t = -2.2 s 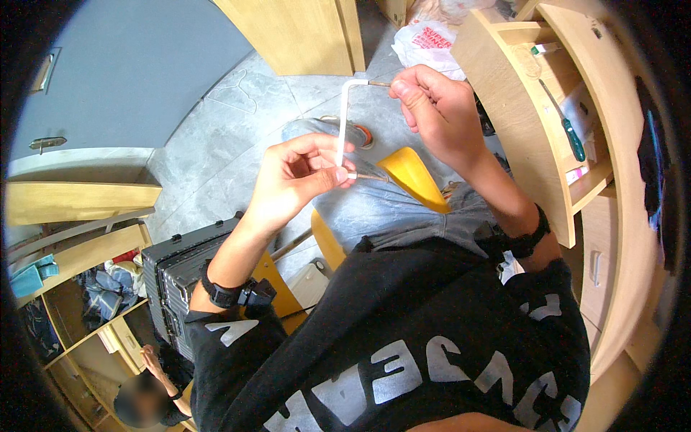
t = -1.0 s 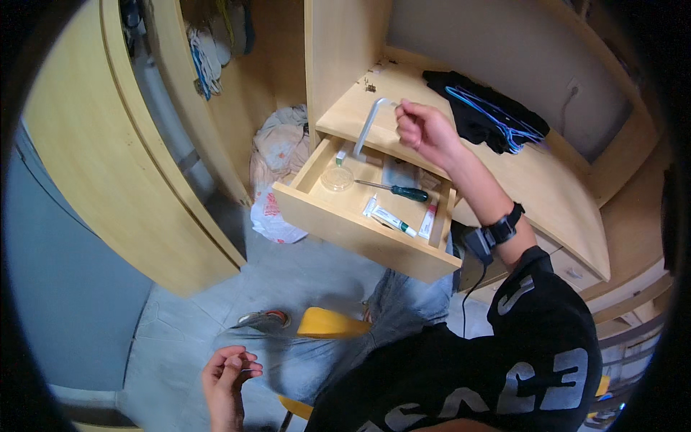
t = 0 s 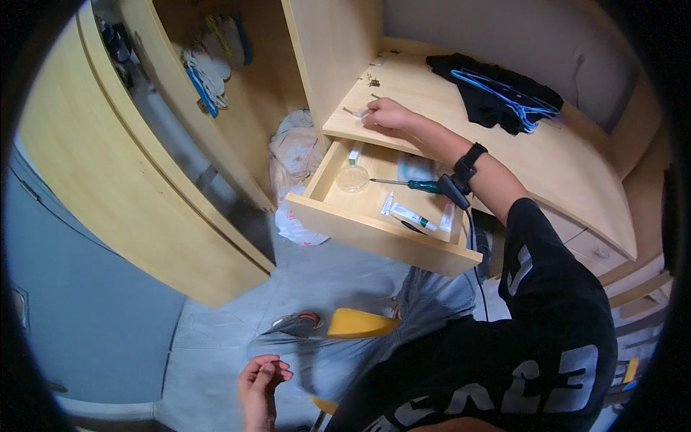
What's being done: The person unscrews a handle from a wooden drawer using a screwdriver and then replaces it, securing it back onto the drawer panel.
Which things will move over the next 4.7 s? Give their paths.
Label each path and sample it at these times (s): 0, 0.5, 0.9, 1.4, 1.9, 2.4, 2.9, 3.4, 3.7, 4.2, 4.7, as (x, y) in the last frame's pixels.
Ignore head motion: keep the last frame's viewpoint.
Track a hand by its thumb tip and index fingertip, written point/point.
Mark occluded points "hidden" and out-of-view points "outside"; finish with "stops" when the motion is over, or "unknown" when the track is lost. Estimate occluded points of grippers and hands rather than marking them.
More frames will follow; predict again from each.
silver metal drawer handle: (362, 113) (369, 89) stops
green-handled screwdriver: (411, 184) (411, 184) (411, 184) (387, 184) (407, 189) (498, 244) (499, 274) (506, 277) (512, 275) (488, 307) (480, 314)
light wooden drawer: (387, 201) (387, 201) (387, 201) (387, 201) (389, 210) (385, 233) (395, 230) (398, 227) (404, 236) (435, 238) (442, 239)
left hand: (268, 364)/(275, 358) (264, 362)/(273, 358) (282, 356)/(289, 350) (360, 249)/(365, 223) (397, 249)/(404, 227) (392, 303)/(396, 285) (421, 309)/(416, 288) (420, 306)/(404, 285) (424, 313)/(416, 282) (454, 278)/(441, 276) (451, 280)/(435, 277)
right hand: (365, 120)/(368, 121) (376, 126)/(372, 118) (427, 175)/(424, 169) (415, 194)/(409, 186) (407, 203)/(413, 194) (491, 244)/(486, 248) (498, 288)/(490, 285) (511, 296)/(501, 280) (522, 303)/(516, 271) (498, 318)/(491, 306) (488, 326)/(481, 315)

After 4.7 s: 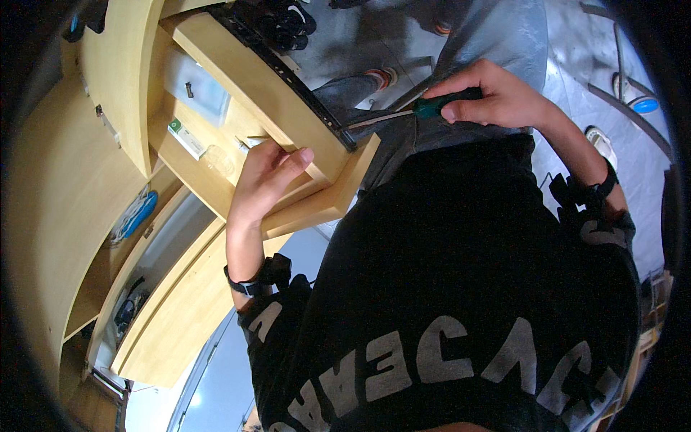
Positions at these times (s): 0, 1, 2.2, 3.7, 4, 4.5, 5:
green-handled screwdriver: (417, 109) (404, 133) (410, 114) (403, 87) stops
right hand: (448, 115)/(425, 101) (453, 153)/(427, 120) (448, 124)/(427, 105) (441, 40)/(437, 50) (431, 46)/(438, 56) (436, 52)/(435, 63) (425, 77)/(436, 85)

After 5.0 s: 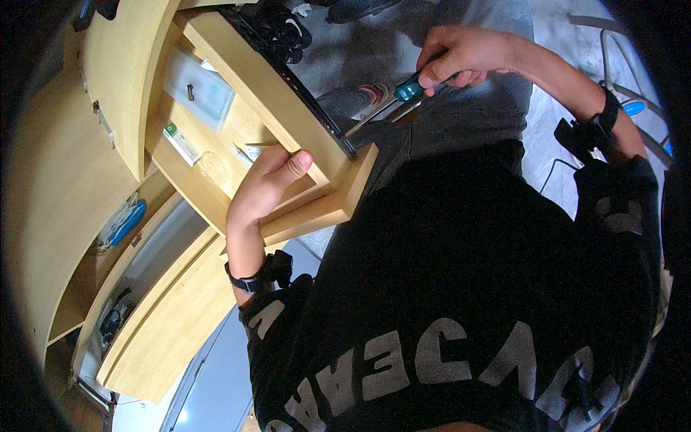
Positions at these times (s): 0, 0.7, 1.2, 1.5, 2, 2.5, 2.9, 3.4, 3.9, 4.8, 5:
green-handled screwdriver: (401, 94) (403, 99) (405, 97) (405, 97) (407, 100) (414, 98) (421, 89) stops
left hand: (310, 151)/(316, 150) (312, 154)/(304, 157) (434, 68)/(424, 66) (439, 77)/(442, 74) (445, 77)/(437, 82) (429, 87)/(435, 73) (433, 97)/(434, 91) (427, 100)/(424, 90) (426, 95)/(435, 92) (438, 102)/(436, 94) (435, 100)/(435, 92)
right hand: (426, 85)/(435, 93) (434, 47)/(436, 61) (456, 83)/(437, 51) (454, 72)/(440, 39) (458, 58)/(450, 54) (465, 63)/(464, 64) (467, 78)/(454, 54) (461, 71)/(460, 70) (454, 69)/(470, 80) (463, 76)/(450, 63) (460, 65)/(451, 63)

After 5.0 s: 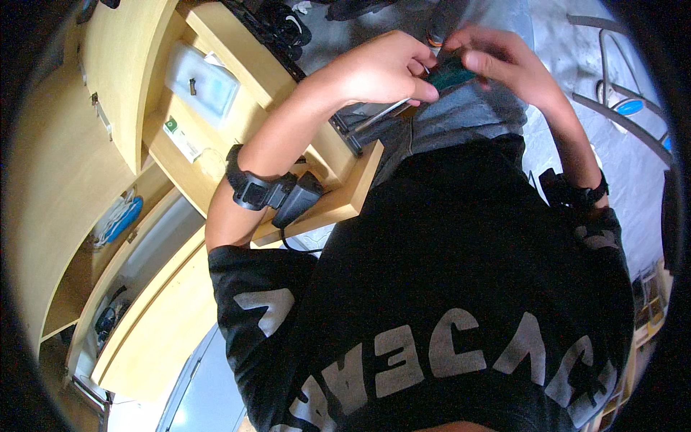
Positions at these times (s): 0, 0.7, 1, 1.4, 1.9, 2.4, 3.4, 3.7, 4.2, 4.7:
green-handled screwdriver: (423, 87) (424, 79) (423, 90) (419, 96) (420, 91) (430, 81) (275, 70) (275, 50) (271, 5) (239, 22)
left hand: (437, 92)/(436, 86) (434, 89)/(429, 80) (430, 106)/(426, 82) (352, 127)/(354, 119) (357, 131)/(357, 128) (370, 126)/(368, 121) (220, 178)/(224, 173) (221, 201)/(217, 192) (213, 166)/(224, 145) (214, 174)/(219, 159)
right hand: (461, 59)/(452, 57) (459, 67)/(444, 50) (451, 68)/(448, 70) (456, 79)/(444, 65) (447, 57)/(444, 52) (461, 55)/(456, 46) (221, 36)/(227, 40) (210, 27)/(230, 37) outside (166, 24)/(187, 24)

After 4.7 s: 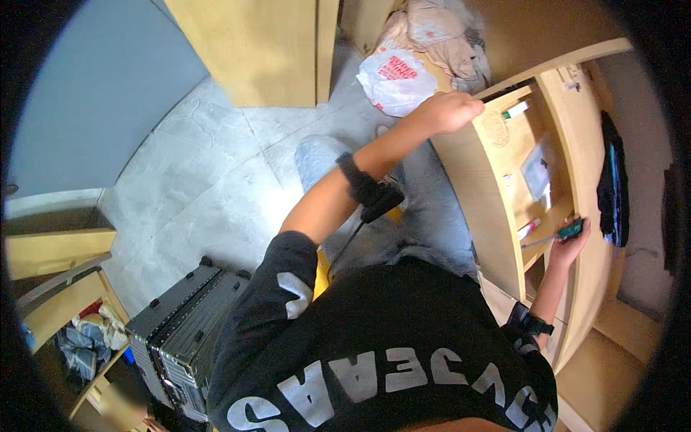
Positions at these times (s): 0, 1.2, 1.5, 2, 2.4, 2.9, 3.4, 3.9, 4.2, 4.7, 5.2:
green-handled screwdriver: (559, 234) (444, 70) (446, 71) (445, 76) (445, 78) (434, 68) (436, 71) (432, 65) (446, 73) (423, 50) (406, 52)
left hand: (480, 113)/(471, 111) (424, 121)/(433, 129) (427, 127)/(436, 130) (427, 129)/(434, 130) (431, 119)/(438, 123) (443, 70)/(456, 74) (440, 52)/(434, 55) (433, 45)/(434, 45) (445, 55)/(450, 61) (426, 37)/(430, 43) (413, 48)/(418, 57)
right hand: (588, 219)/(578, 216) (434, 35)/(433, 25) (432, 40)/(427, 30) (429, 46)/(427, 37) (418, 40)/(429, 39) (409, 40)/(423, 44) (426, 46)/(428, 46) (423, 42)/(426, 41) (422, 34)/(425, 28) (408, 22)/(400, 20) (380, 30)/(390, 22)

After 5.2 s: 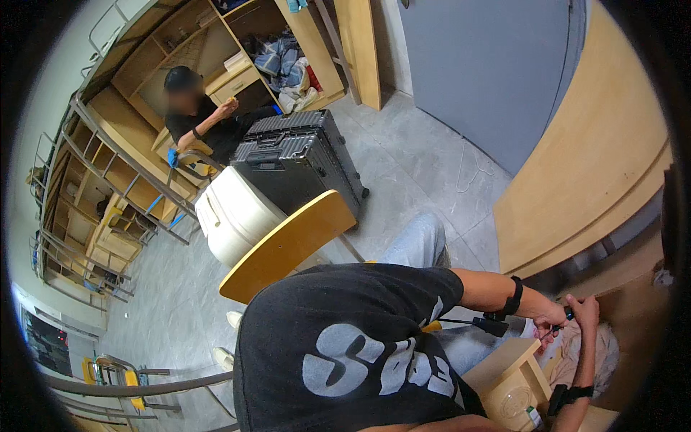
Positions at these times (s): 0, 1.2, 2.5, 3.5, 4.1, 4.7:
left hand: (564, 326)/(559, 332) (517, 345)/(518, 346) (525, 342)/(523, 342) (522, 341)/(522, 339) (536, 342)/(535, 344) (562, 307)/(563, 312)
right hand: (572, 296)/(580, 303) (573, 301)/(572, 310) (577, 297)/(575, 296) (578, 297)/(579, 296) (580, 298)/(579, 295) (579, 290)/(576, 287)

